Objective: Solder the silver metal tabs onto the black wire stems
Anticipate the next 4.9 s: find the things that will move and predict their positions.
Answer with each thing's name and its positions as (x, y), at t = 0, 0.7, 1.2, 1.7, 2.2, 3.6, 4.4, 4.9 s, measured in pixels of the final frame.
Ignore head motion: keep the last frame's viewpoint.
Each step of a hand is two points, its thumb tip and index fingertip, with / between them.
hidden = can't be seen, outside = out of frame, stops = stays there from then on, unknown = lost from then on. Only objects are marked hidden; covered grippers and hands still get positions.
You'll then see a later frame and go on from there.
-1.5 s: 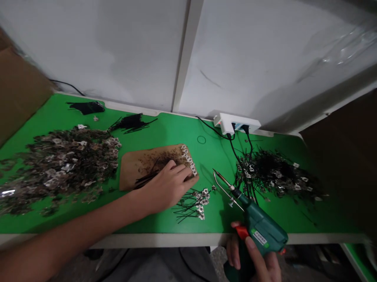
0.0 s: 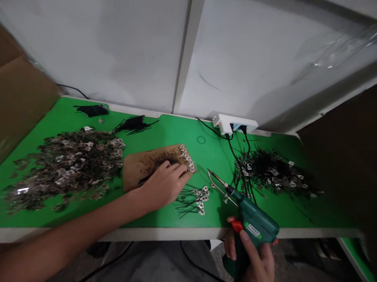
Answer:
green soldering gun: (252, 222) (238, 217) (238, 213) (236, 209) (234, 211) (233, 213) (253, 215) (261, 211)
left hand: (182, 180)/(192, 174) (185, 175)/(185, 177) (186, 174)/(185, 177) (183, 173)/(182, 177) (185, 173)/(183, 176) (184, 172)/(182, 176) (184, 173)/(183, 175) (182, 173)/(185, 173)
right hand: (240, 228)/(238, 227) (225, 224)/(226, 221) (226, 220)/(228, 223) (228, 216)/(224, 219) (225, 216)/(222, 223) (222, 218)/(216, 220) (238, 217)/(232, 210) (243, 210)/(240, 206)

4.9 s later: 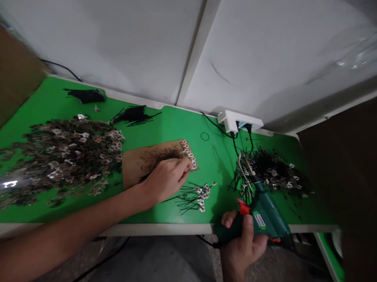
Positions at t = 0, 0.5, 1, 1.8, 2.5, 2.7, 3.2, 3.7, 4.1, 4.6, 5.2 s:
green soldering gun: (263, 213) (242, 217) (239, 213) (239, 212) (238, 210) (238, 210) (238, 209) (238, 209) (243, 214) (253, 220) (260, 223)
right hand: (246, 211)/(242, 207) (228, 219)/(230, 214) (228, 218)/(229, 216) (228, 217)/(225, 214) (227, 217)/(225, 217) (227, 217)/(225, 217) (228, 216)/(224, 216) (227, 217)/(225, 217) (233, 220)/(226, 215) (244, 225)/(236, 211) (252, 229)/(243, 218)

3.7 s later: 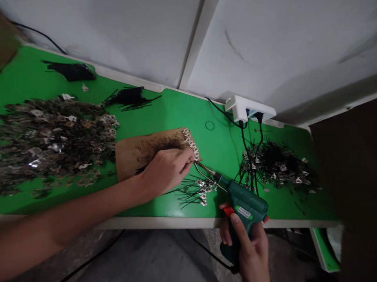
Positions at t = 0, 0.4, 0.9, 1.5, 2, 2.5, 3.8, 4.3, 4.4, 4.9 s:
green soldering gun: (244, 205) (250, 211) (261, 218) (269, 222) (251, 215) (242, 210) (240, 206) (240, 205) (240, 205) (242, 203)
left hand: (189, 160)/(190, 164) (187, 161)/(189, 163) (188, 162)/(190, 163) (187, 164)/(192, 163) (192, 163)/(190, 163) (177, 164)/(168, 168) (181, 158)/(184, 161) (186, 159)/(186, 161) (188, 159)/(187, 161) (191, 159)/(188, 161)
right hand: (231, 213)/(228, 212) (238, 217)/(229, 211) (251, 223)/(242, 208) (259, 228)/(249, 215) (240, 220)/(238, 211) (229, 214)/(226, 210) (230, 210)/(226, 205) (231, 209)/(227, 207) stops

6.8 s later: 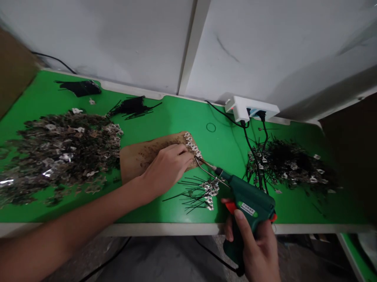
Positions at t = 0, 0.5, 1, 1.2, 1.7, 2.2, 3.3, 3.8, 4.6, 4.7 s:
green soldering gun: (248, 203) (253, 213) (255, 213) (256, 214) (257, 213) (268, 216) (269, 208) (267, 204) (276, 206) (277, 206)
scorched cardboard pad: (159, 157) (159, 157) (159, 157) (159, 157) (159, 157) (162, 161) (169, 164) (168, 168) (166, 165) (166, 165)
silver tab with black wire stem: (199, 158) (200, 160) (200, 159) (199, 159) (203, 178) stops
left hand: (193, 160)/(191, 161) (192, 159)/(191, 162) (192, 159)/(191, 162) (192, 159)/(191, 163) (197, 180)/(193, 182) (157, 157)/(160, 156) (167, 153)/(162, 156) (192, 164)/(191, 168) (199, 160)/(206, 156) (199, 160)/(206, 155)
right hand: (235, 209)/(231, 205) (236, 213)/(232, 209) (234, 216)/(236, 210) (241, 215)/(237, 209) (242, 218)/(236, 212) (254, 219)/(251, 208) (259, 217)/(251, 203) (260, 208)/(248, 203) (265, 210)/(260, 203) (265, 212)/(262, 205)

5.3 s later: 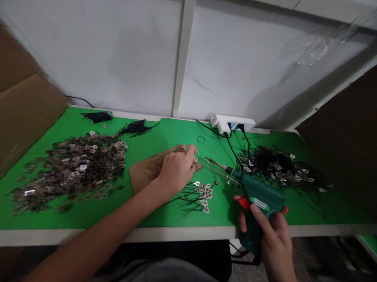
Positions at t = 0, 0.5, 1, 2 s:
green soldering gun: (260, 198) (251, 192) (246, 190) (244, 187)
left hand: (189, 163)/(193, 153) (187, 163)/(192, 156) stops
right hand: (250, 202)/(249, 199) (239, 197)/(237, 196) (237, 195)/(234, 197) (237, 192)/(234, 197)

